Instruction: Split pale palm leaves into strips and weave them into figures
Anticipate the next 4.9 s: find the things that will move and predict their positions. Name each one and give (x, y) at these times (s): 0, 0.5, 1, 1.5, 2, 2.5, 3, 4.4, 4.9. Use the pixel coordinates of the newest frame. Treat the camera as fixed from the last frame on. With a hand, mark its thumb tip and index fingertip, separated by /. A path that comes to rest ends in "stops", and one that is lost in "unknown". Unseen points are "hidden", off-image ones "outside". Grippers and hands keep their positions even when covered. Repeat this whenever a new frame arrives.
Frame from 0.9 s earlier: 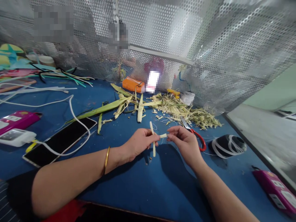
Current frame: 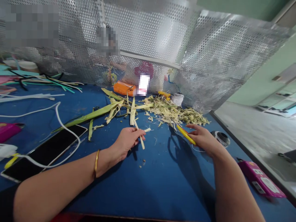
woven pale palm leaf figure: (140, 133) (139, 132) (139, 133) (135, 123) (138, 128) (139, 127) (139, 127) (124, 120) (117, 118)
scissors with yellow and red handles: (183, 133) (184, 137) (186, 131) (166, 145) (162, 147) (162, 146) (160, 146) (174, 138) (150, 136)
left hand: (146, 132)/(145, 137) (145, 131)/(144, 136) (145, 131)/(144, 136) (139, 119)/(139, 125) (142, 124)/(143, 130) (142, 124)/(142, 129) (141, 125)/(142, 128) (128, 111)/(127, 114) (121, 109)/(121, 111)
right hand: (185, 136)/(184, 127) (184, 138)/(184, 129) (179, 135)/(180, 125) (159, 151)/(157, 141) (152, 148)/(152, 142) (153, 146)/(153, 143) (151, 148)/(151, 144) (165, 140)/(166, 139) (146, 132)/(149, 135)

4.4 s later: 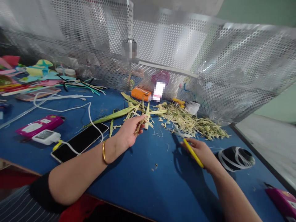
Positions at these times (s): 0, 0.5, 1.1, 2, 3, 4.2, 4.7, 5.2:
woven pale palm leaf figure: (142, 123) (136, 120) (138, 122) (142, 125) (144, 128) (163, 142) (163, 144) (164, 145)
scissors with yellow and red handles: (189, 147) (165, 141) (181, 142) (188, 147) (198, 148) (176, 136) (175, 139) (174, 139)
left hand: (146, 115)/(145, 118) (140, 112)/(140, 114) (143, 114)/(142, 117) (146, 118)/(146, 121) (150, 123)/(150, 125) (166, 143)/(162, 142) (165, 144)/(162, 144) (165, 145)/(162, 143)
right hand: (179, 147)/(179, 146) (160, 136)/(163, 140) (174, 142)/(177, 145) (182, 148)/(180, 146) (190, 148)/(190, 144) (166, 145)/(170, 130) (165, 148)/(170, 132) (165, 145)/(170, 134)

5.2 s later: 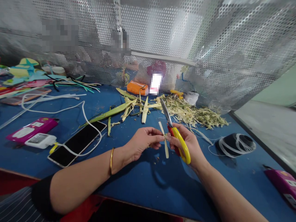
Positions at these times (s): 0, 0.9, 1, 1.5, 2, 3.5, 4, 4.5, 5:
woven pale palm leaf figure: (164, 138) (168, 137) (170, 134) (164, 132) (162, 129) (150, 121) (150, 126) stops
scissors with yellow and red handles: (174, 131) (178, 130) (179, 129) (161, 145) (186, 127) (187, 146) stops
left hand: (165, 138)/(162, 136) (167, 140)/(165, 140) (164, 134)/(162, 132) (165, 136)/(163, 140) (165, 133)/(163, 138) (150, 119)/(150, 121) (153, 122)/(152, 123) stops
right hand: (166, 138)/(170, 126) (170, 135)/(172, 126) (171, 134)/(175, 124) (170, 145)/(165, 130) (175, 129)/(179, 120) (183, 156)/(176, 138) (181, 153)/(175, 137) (183, 151)/(176, 140) (182, 153)/(178, 143)

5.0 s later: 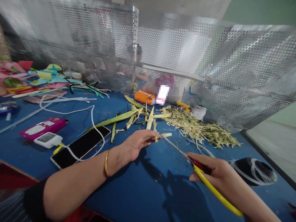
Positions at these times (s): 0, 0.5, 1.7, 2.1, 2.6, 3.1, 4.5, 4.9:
woven pale palm leaf figure: (156, 137) (156, 135) (169, 152) (171, 149) (172, 149) (156, 126) (159, 131) (159, 131)
scissors with yellow and red handles: (196, 166) (197, 159) (188, 151) (189, 150) (190, 151) (179, 164) stops
left hand: (158, 134)/(159, 135) (159, 133)/(156, 134) (174, 159)/(170, 152) (167, 147)/(163, 134) (173, 152)/(172, 151) (160, 131)/(154, 127) (164, 135)/(158, 131) (164, 135)/(158, 131)
right hand: (188, 173)/(183, 160) (188, 166)/(184, 151) (175, 155)/(179, 144) (178, 153)/(182, 142) (179, 155)/(183, 141) (178, 165)/(169, 155) (172, 160)/(166, 158) (173, 164)/(166, 157)

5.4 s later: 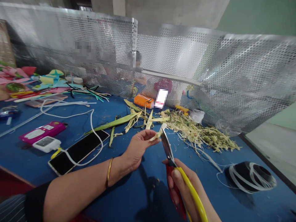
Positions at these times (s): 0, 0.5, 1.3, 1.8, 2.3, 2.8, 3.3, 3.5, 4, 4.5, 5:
woven pale palm leaf figure: (158, 135) (158, 135) (154, 133) (164, 142) (168, 157) (166, 155) (167, 155) (166, 154) (170, 162) (170, 159) (170, 159)
scissors with yellow and red handles: (175, 169) (176, 169) (185, 161) (179, 169) stops
left hand: (162, 140)/(156, 135) (162, 140)/(156, 135) (158, 135)/(155, 133) (166, 145)/(164, 145) (174, 159)/(173, 159) (174, 158)/(170, 160) (173, 156)/(170, 158) (173, 155)/(170, 158) (177, 161)/(173, 169) (174, 156)/(175, 163) (174, 155)/(173, 162)
right hand: (170, 167)/(163, 163) (168, 165)/(164, 166) (179, 159)/(183, 154) (178, 161)/(180, 160) (176, 157)/(175, 159) (173, 159)/(173, 165) (171, 160)/(171, 166) (174, 159)/(174, 162) (175, 161)/(171, 158) (175, 158)/(173, 155) (172, 158)/(172, 158)

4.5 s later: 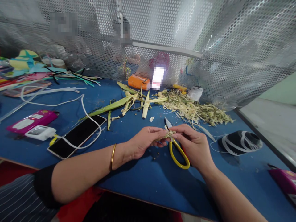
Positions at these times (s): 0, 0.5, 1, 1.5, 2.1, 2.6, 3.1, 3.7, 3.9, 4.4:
woven pale palm leaf figure: (167, 135) (167, 135) (167, 137) (169, 138) (164, 127) (161, 127) stops
left hand: (171, 131)/(172, 138) (171, 131)/(170, 137) (172, 133)/(170, 140) (173, 138)/(172, 143) (169, 130)/(167, 131) (168, 131)/(163, 136) (171, 133)/(164, 135) (168, 131)/(163, 136) (167, 131)/(162, 136) (169, 131)/(161, 138)
right hand: (172, 134)/(170, 131) (169, 133)/(169, 134) (170, 132)/(171, 136) (171, 132)/(171, 137) (162, 138)/(163, 141) (168, 138)/(165, 143) (169, 138)/(167, 142) (168, 136)/(166, 141) (166, 139)/(165, 143) (169, 139)/(165, 142)

